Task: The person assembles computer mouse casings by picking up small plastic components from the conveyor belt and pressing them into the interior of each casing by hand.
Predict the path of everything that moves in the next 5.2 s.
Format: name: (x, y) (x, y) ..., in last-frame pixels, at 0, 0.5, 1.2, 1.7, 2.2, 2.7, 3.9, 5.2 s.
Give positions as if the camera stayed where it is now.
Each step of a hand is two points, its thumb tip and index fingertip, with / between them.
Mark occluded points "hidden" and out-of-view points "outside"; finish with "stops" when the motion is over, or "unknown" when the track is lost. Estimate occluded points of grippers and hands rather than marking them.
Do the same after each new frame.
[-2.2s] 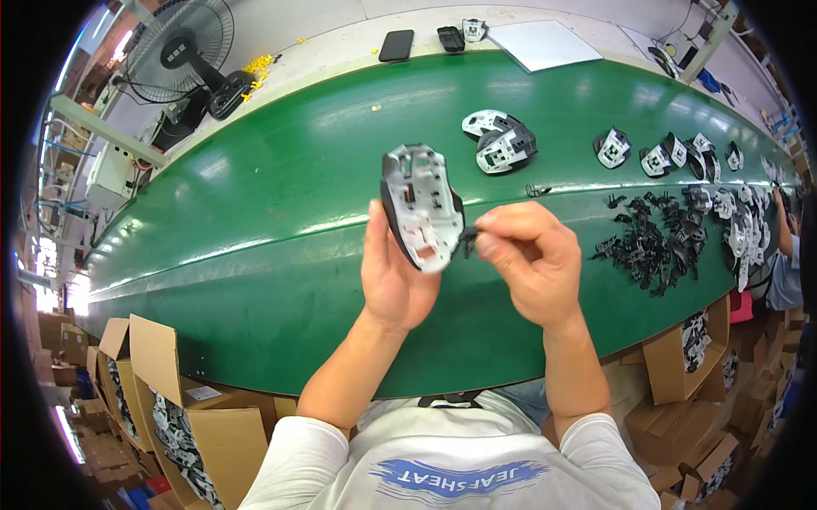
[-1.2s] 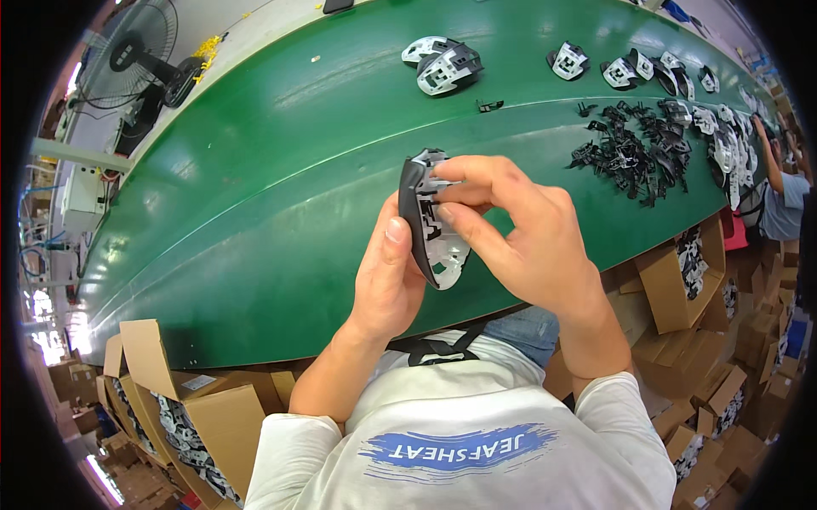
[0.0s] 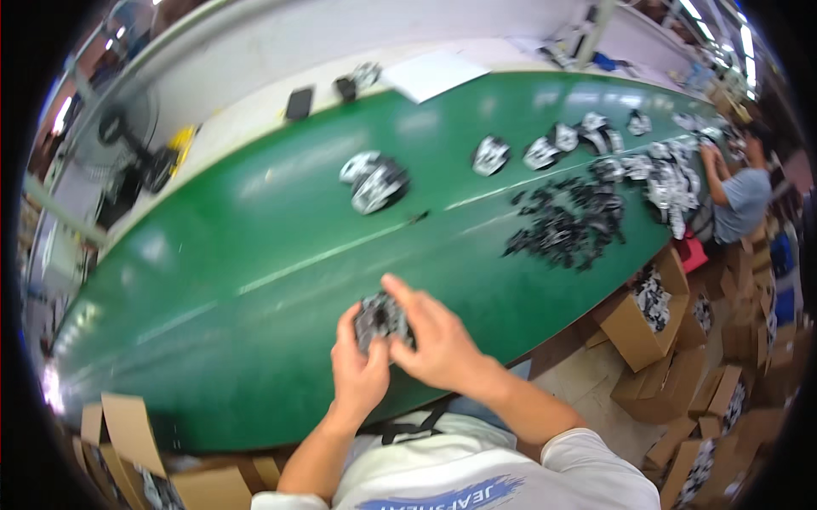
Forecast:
black and white mouse casing: (382, 325) (378, 335) (358, 339) hidden hidden hidden hidden hidden
black and white mouse casing: (380, 189) (380, 189) (380, 189) (380, 189) (380, 189) (380, 189) (381, 326) (380, 327)
small black plastic insert: (382, 323) (381, 332) (358, 333) hidden hidden hidden hidden hidden
small black plastic insert: hidden hidden hidden hidden hidden (513, 267) (380, 322) (379, 326)
left hand: (374, 335)/(358, 303) (376, 343)/(369, 321) (353, 346)/(344, 316) outside (140, 496)/(136, 509) (355, 220)/(345, 177) (341, 342)/(377, 296) (373, 343)/(361, 303)
right hand: (394, 337)/(390, 278) (392, 345)/(389, 288) (375, 353)/(367, 282) (503, 246)/(505, 221) (511, 250)/(512, 234) (509, 264)/(509, 257) (396, 318)/(401, 316) (398, 341)/(391, 284)

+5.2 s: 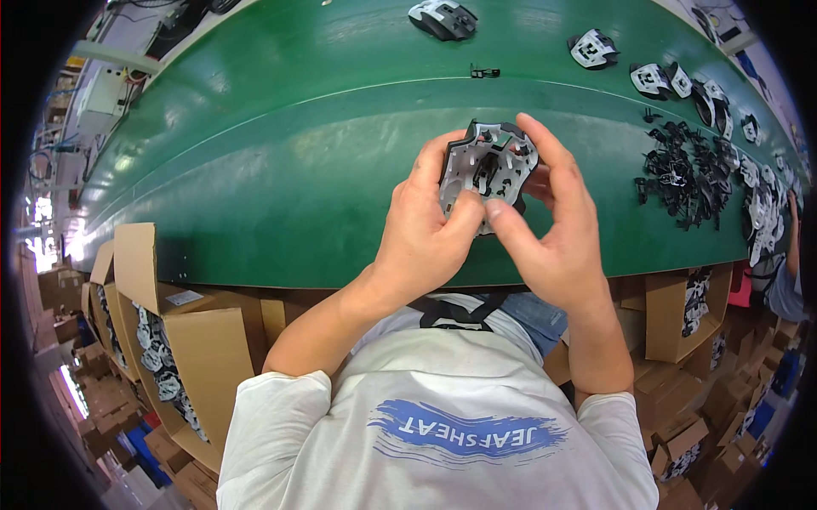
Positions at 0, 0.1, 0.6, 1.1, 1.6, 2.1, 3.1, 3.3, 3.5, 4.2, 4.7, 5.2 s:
black and white mouse casing: (488, 172) (487, 171) (481, 168) (195, 248) hidden hidden hidden hidden hidden hidden hidden hidden
black and white mouse casing: (443, 19) (443, 19) (443, 19) (443, 19) (443, 19) (443, 19) (442, 183) (460, 191) (466, 194) (476, 207) (484, 214) (481, 219)
small black plastic insert: (486, 171) (482, 171) (476, 165) (195, 238) hidden hidden hidden hidden hidden hidden hidden hidden
small black plastic insert: (484, 71) (484, 71) (484, 71) hidden hidden hidden (460, 162) (472, 179) (478, 192) (490, 205) stops
left hand: (468, 189)/(470, 137) (466, 190)/(465, 139) (458, 184)/(456, 140) (196, 262)/(188, 234) (171, 351)/(156, 337) (371, 37)/(382, 5) (385, 157)/(443, 124) (419, 171)/(472, 139) (427, 175)/(473, 141) (434, 181)/(485, 155) (454, 188)/(497, 168) (441, 186)/(489, 166)
right hand: (504, 198)/(525, 124) (492, 197)/(517, 124) (483, 185)/(501, 125) (471, 63)/(475, 42) (486, 78)/(486, 73) (479, 68)/(498, 72) (478, 182)/(488, 163) (483, 185)/(493, 174) (488, 193)/(500, 187) (501, 210)/(504, 206) (499, 217)/(500, 209) (509, 233)/(500, 203)

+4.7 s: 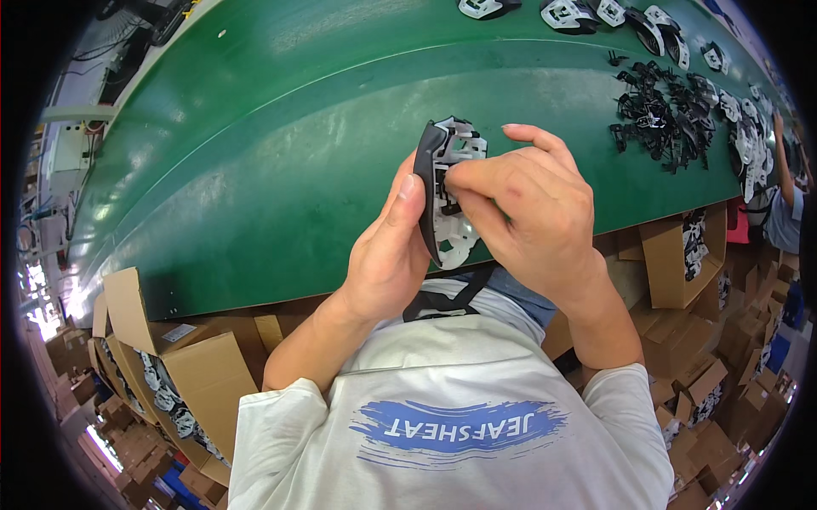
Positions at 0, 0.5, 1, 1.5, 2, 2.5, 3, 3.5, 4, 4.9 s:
black and white mouse casing: (449, 191) (447, 195) (435, 201) (450, 200) (468, 206) (448, 178) (449, 183) (439, 172) (147, 328) hidden
small black plastic insert: (446, 191) (443, 189) (428, 196) (444, 200) (464, 199) (445, 173) (447, 180) (436, 171) (144, 320) hidden
left hand: (403, 171)/(451, 140) (389, 172)/(442, 139) (378, 187)/(429, 147) (409, 190)/(447, 149) (431, 202)/(464, 143) (428, 195)/(428, 148) (426, 201)/(424, 155) (416, 194)/(414, 146) (148, 332)/(138, 319) (210, 117)/(201, 93)
right hand: (461, 193)/(458, 184) (475, 208)/(456, 177) (469, 231)/(438, 197) (475, 227)/(461, 193) (478, 197)/(481, 132) (462, 179)/(465, 135) (456, 200)/(463, 127) (441, 192)/(464, 108) (639, 142)/(644, 125) (561, 152)/(563, 144)

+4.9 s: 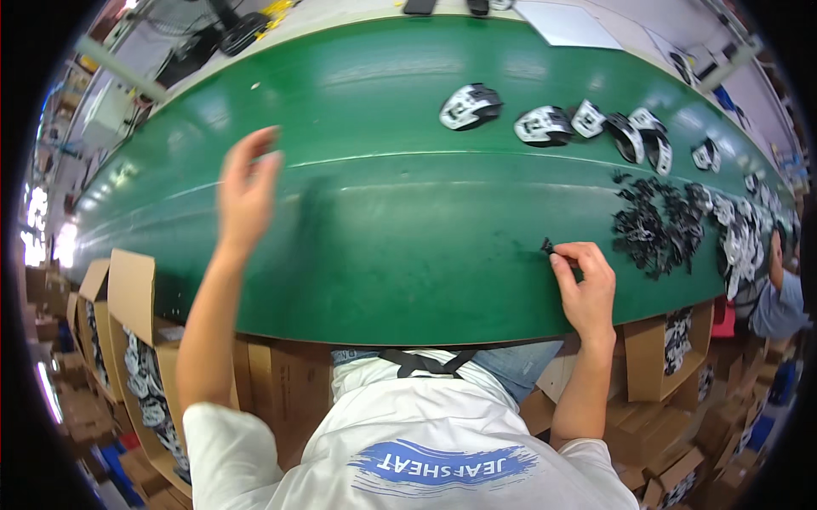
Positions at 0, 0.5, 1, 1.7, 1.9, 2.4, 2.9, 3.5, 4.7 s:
black and white mouse casing: (470, 106) (453, 104) (470, 254) (495, 271) (486, 275) (489, 282) (492, 273) (468, 262) hidden
small black plastic insert: (549, 247) (556, 271) (467, 255) (488, 272) (480, 275) (482, 277) (487, 267) (468, 259) hidden
left hand: (273, 157)/(269, 130) (458, 97)/(446, 86) (428, 224)/(480, 222) (460, 250)/(493, 228) (451, 256)/(486, 233) (445, 260)/(486, 238) (462, 271)/(488, 232) (452, 279)/(456, 229) (128, 413)/(129, 409)
right hand: (557, 257)/(561, 250) (561, 284)/(563, 274) (486, 261)/(487, 250) (502, 278)/(509, 277) (495, 282)/(503, 279) (499, 286)/(509, 268) (515, 267)/(523, 220) (475, 283)/(492, 220) (638, 169)/(642, 159)

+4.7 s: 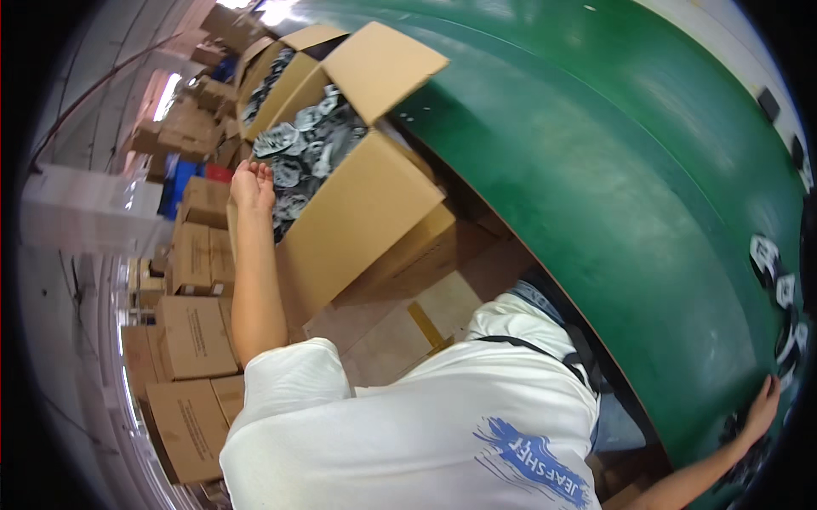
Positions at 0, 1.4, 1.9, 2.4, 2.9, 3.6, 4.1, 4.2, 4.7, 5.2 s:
black and white mouse casing: (765, 260) (743, 248) (726, 325) (721, 334) (726, 327) (734, 309) (718, 298) (717, 298) (687, 281) (504, 148)
small black plastic insert: hidden (720, 359) (730, 322) (732, 332) (733, 325) (735, 309) (719, 296) (718, 296) (693, 279) hidden
left hand: (244, 159)/(247, 157) (748, 203)/(762, 235) (739, 292)/(745, 299) (733, 301)/(740, 308) (736, 297)/(743, 300) (720, 306)/(742, 278) (704, 296)/(722, 267) (703, 295)/(719, 268) (676, 289)/(695, 257) (496, 150)/(510, 128)
right hand: (770, 378)/(776, 374) (719, 370)/(735, 367) (727, 333)/(739, 342) (721, 347)/(738, 339) (728, 346)/(761, 321) (718, 332)/(765, 315) (712, 314)/(754, 294) (710, 313)/(752, 293) (692, 300)/(734, 274) (654, 316)/(692, 253)

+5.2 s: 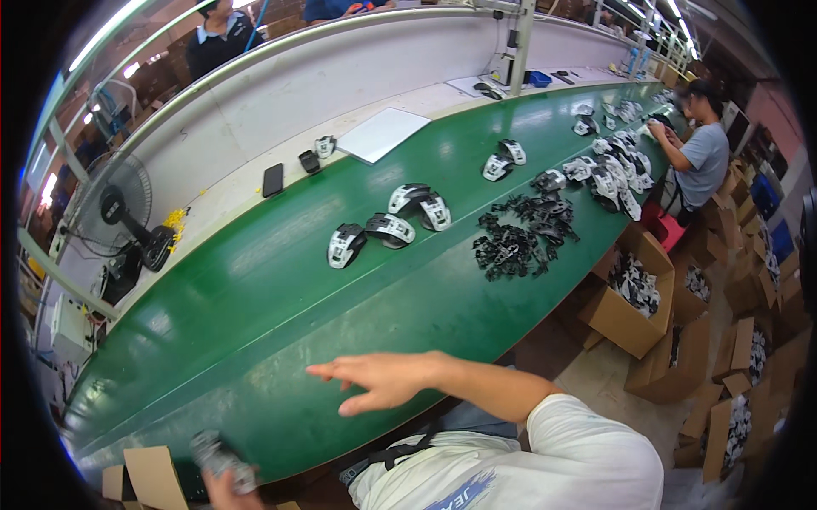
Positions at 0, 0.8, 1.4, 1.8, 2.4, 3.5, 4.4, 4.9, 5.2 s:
black and white mouse casing: (346, 245) (346, 245) (346, 245) (346, 245) (346, 245) (322, 352) (350, 360) (365, 363) (380, 358)
small black plastic insert: hidden hidden hidden hidden (475, 276) (412, 333) (358, 357) (371, 365) hidden
left hand: (223, 467)/(216, 449) (134, 459)/(132, 451) unknown
right hand: (346, 408)/(311, 363) (474, 265)/(473, 249) (478, 266)/(477, 252) (473, 274)/(470, 265) (473, 280)/(474, 268) (419, 335)/(414, 328) (374, 352)/(369, 347) (381, 357)/(377, 357) (393, 359)/(386, 359)

